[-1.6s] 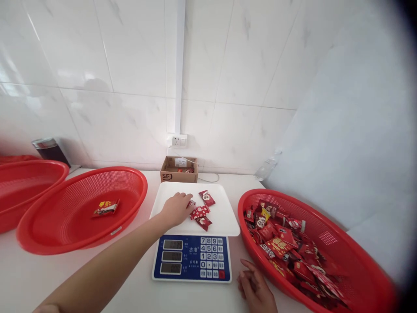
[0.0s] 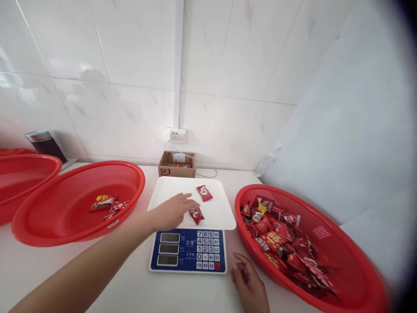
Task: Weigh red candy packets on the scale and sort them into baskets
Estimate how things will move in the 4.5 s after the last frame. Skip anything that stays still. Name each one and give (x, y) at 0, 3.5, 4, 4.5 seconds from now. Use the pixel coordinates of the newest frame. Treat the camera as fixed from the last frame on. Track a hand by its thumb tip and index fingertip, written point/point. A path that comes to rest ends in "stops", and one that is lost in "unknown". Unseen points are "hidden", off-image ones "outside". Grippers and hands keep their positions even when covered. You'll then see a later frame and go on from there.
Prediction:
right hand: (234, 264)/(232, 255) (252, 216)/(254, 203) (255, 215)/(255, 209) (258, 189)/(259, 192)

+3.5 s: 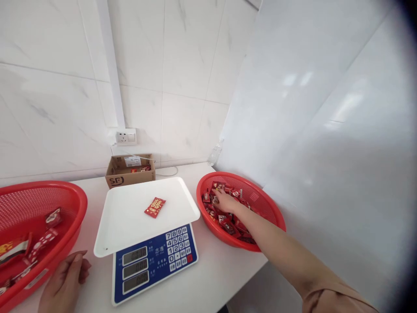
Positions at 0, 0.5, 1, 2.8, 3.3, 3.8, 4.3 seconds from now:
maroon candy packet with white picture: hidden hidden (218, 176) (158, 223) stops
small maroon and white candy packet: hidden hidden hidden hidden (223, 186) (205, 171) (168, 187)
right hand: (212, 202)/(212, 190) (214, 201)/(214, 195) (213, 179)/(214, 180) (218, 188)/(217, 184) (223, 184)/(224, 181) (210, 172)/(208, 176) (174, 185)/(170, 188)

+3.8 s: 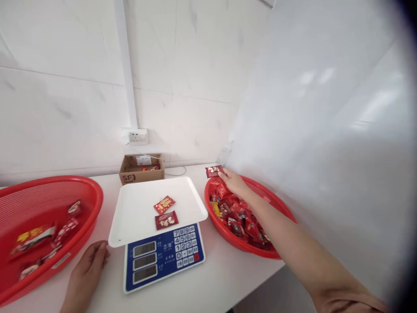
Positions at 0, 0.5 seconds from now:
small maroon and white candy packet: (214, 171) (177, 186)
right hand: (219, 173)/(216, 177) (182, 184)/(178, 187)

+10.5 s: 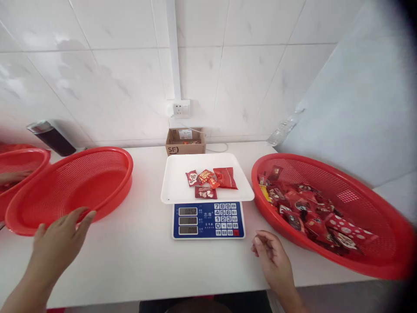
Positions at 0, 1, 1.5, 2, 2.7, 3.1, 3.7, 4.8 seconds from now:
red candy packet with gold print: (205, 177) (205, 177) (205, 177) (205, 177) (205, 177) (205, 177) (208, 175) (116, 184)
maroon candy packet with white picture: (206, 193) (206, 193) (206, 193) (206, 193) (208, 193) (180, 190) (132, 186) (132, 186)
small maroon and white candy packet: (192, 177) (192, 177) (192, 181) (144, 165) (131, 169) stops
left hand: (93, 221)/(97, 214) (168, 209)/(168, 202) (184, 181)/(202, 173) (146, 164)/(147, 163) (206, 195)/(211, 190) (158, 171)/(161, 167) (207, 178)/(210, 174) (215, 189)/(211, 185)
right hand: (256, 239)/(256, 234) (243, 226)/(245, 211) (244, 224)/(246, 210) (244, 223)/(245, 211) (246, 222)/(247, 210) stops

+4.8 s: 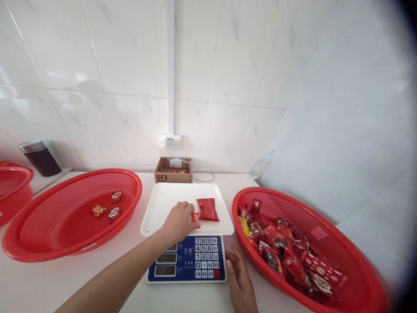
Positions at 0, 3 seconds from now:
right hand: (229, 261)/(230, 246) (257, 211)/(257, 211)

